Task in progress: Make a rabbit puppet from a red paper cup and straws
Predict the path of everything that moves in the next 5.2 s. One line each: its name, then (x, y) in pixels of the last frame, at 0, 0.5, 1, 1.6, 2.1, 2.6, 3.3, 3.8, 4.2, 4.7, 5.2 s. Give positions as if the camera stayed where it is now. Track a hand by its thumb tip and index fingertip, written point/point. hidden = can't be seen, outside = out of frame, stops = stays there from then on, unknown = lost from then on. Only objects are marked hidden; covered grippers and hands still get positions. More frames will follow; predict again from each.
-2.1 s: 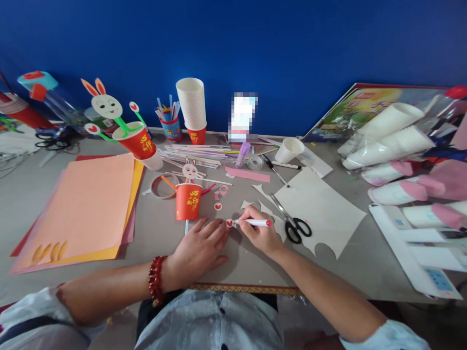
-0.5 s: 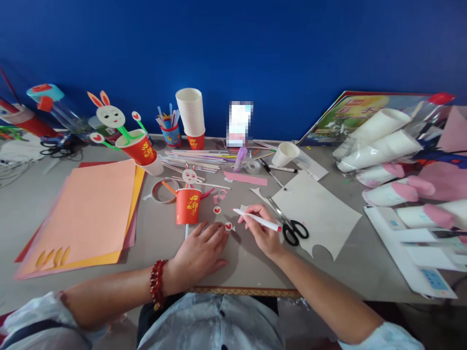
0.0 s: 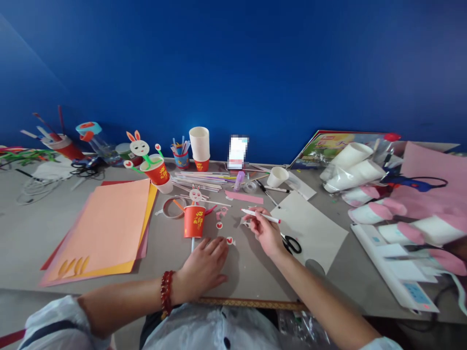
white marker with red end: (261, 216) (269, 211) (287, 222) (267, 198) (261, 210) (266, 216) (269, 215) (271, 218) (273, 219) (247, 206) (247, 205)
red marker cap: hidden hidden hidden hidden hidden hidden (236, 211) (244, 217) (247, 220) (244, 194) (244, 192)
left hand: (228, 280)/(231, 247) (234, 270)/(237, 245) (247, 242)/(250, 229) (178, 196)/(182, 191) (212, 210)/(208, 207) (215, 212)/(213, 208) (236, 213)/(236, 211) (244, 216)/(243, 222) (248, 220)/(245, 224) (208, 215)/(215, 209) (184, 222)/(188, 222)
right hand: (255, 212)/(252, 212) (264, 206)/(259, 205) (276, 217)/(273, 214) (261, 196)/(258, 198) (255, 207)/(255, 211) (259, 212)/(257, 216) (260, 209)/(257, 213) (262, 213)/(262, 218) (263, 213)/(264, 221) (261, 210)/(243, 202) (234, 244)/(230, 239)

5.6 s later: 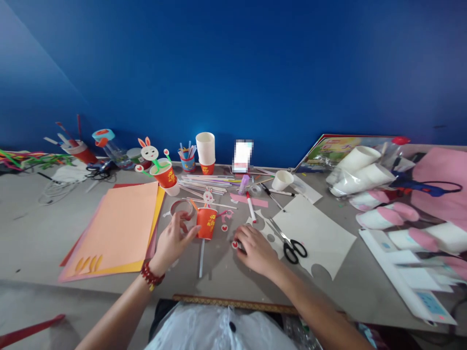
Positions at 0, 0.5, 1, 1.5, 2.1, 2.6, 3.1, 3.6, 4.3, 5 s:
roll of tape: (182, 209) (182, 209) (182, 209) (182, 209) (182, 209) (182, 209) (185, 209) (234, 223) stops
left hand: (196, 226)/(190, 216) (205, 219)/(193, 200) (204, 220)/(195, 200) (236, 252)/(240, 239) (234, 243)/(238, 235) (239, 251)/(235, 246) (187, 217)/(187, 217) (227, 239)/(227, 238) (238, 238)/(240, 239) (239, 237)/(240, 238)
right hand: (241, 248)/(236, 244) (241, 248)/(235, 243) (242, 248)/(236, 245) (239, 244)/(238, 234) (249, 229)/(247, 231) (247, 234)/(247, 240) (252, 230)/(252, 235) (251, 233)/(244, 214) (249, 235)/(247, 232) (250, 236)/(249, 236)

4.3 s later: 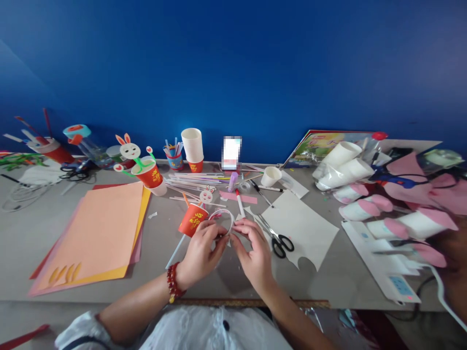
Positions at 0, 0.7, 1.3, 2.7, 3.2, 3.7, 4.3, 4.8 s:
roll of tape: (221, 223) (222, 222) (221, 223) (212, 248) hidden hidden (213, 247) (213, 247)
left hand: (225, 237)/(227, 237) (226, 236)/(227, 237) (223, 237)/(225, 239) (214, 262)/(215, 267) (224, 246)/(223, 243) (223, 245)/(226, 245) (228, 241)/(229, 241) (231, 248)/(233, 240)
right hand: (235, 233)/(233, 231) (237, 234)/(236, 234) (234, 234)/(234, 237) (243, 243)/(242, 245) (238, 240)/(236, 244) (238, 241)/(237, 244) (234, 244)/(233, 238) (236, 241)/(239, 233)

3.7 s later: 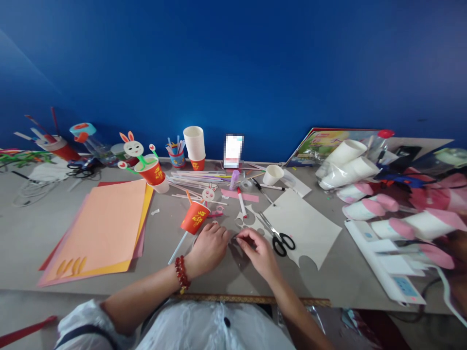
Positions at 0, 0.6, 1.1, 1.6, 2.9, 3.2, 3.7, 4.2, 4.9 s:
roll of tape: hidden (214, 242) (214, 242) (214, 242) (214, 242) (214, 242) (214, 242) (214, 242) (211, 252)
white paper disc with red heart: hidden (232, 240) (232, 237) (231, 233) (231, 231) (230, 230) (230, 234) (235, 236) hidden
left hand: (224, 242)/(227, 242) (229, 238)/(230, 238) (232, 245)/(234, 237) (229, 239)/(226, 218) (228, 237)/(226, 221) (228, 230)/(224, 232) (229, 233)/(225, 238) (224, 243)/(224, 233) (214, 262)/(218, 238)
right hand: (239, 238)/(238, 242) (235, 240)/(234, 235) (237, 238)/(240, 230) (236, 234)/(236, 237) (233, 233)/(233, 234) (234, 235)/(232, 233) (241, 231)/(241, 223) (237, 234)/(240, 240) (222, 227)/(218, 224)

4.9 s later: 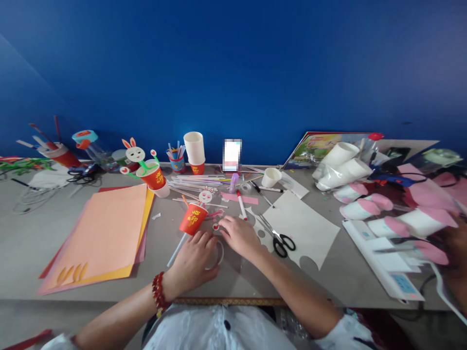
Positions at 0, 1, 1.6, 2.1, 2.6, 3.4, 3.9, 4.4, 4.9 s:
roll of tape: (213, 254) (223, 237) (221, 231) (223, 231) (222, 232) (184, 211) (175, 222) stops
white paper disc with red heart: (216, 227) (216, 227) (216, 227) (216, 227) (216, 227) (216, 227) (215, 227) (220, 233) (225, 236)
left hand: (216, 265)/(220, 241) (226, 251)/(226, 257) (224, 244)/(227, 251) (223, 242)/(228, 247) (221, 241)/(226, 248) (185, 224)/(190, 227) (179, 221)/(179, 213) (210, 242)/(216, 240) (224, 243)/(229, 236)
right hand: (223, 230)/(219, 227) (234, 250)/(231, 235) (235, 242)/(233, 242) (236, 242)/(235, 245) (232, 242)/(231, 239) (242, 237)/(240, 236) (219, 231)/(213, 226) (225, 236)/(215, 222) (228, 239)/(228, 220)

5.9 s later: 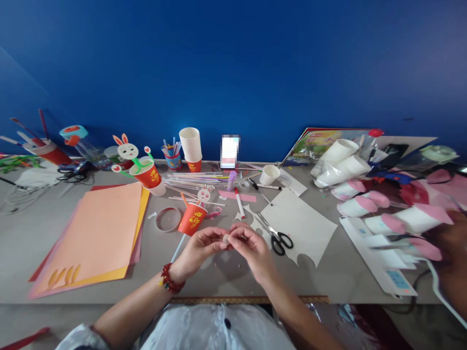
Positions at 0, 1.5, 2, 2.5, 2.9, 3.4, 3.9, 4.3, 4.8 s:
left hand: (226, 245)/(228, 234) (225, 238)/(224, 235) (224, 237)/(225, 236) (222, 235)/(220, 240) (226, 239)/(223, 243) (222, 231)/(220, 236) (225, 239)/(225, 231) (224, 238)/(225, 230) (221, 237)/(225, 229)
right hand: (231, 238)/(231, 241) (226, 238)/(228, 246) (230, 240)/(226, 241) (229, 237)/(230, 240) (228, 232)/(229, 238) (227, 233)/(229, 239) (228, 233)/(231, 238) (227, 229)/(229, 238) (226, 230)/(228, 234)

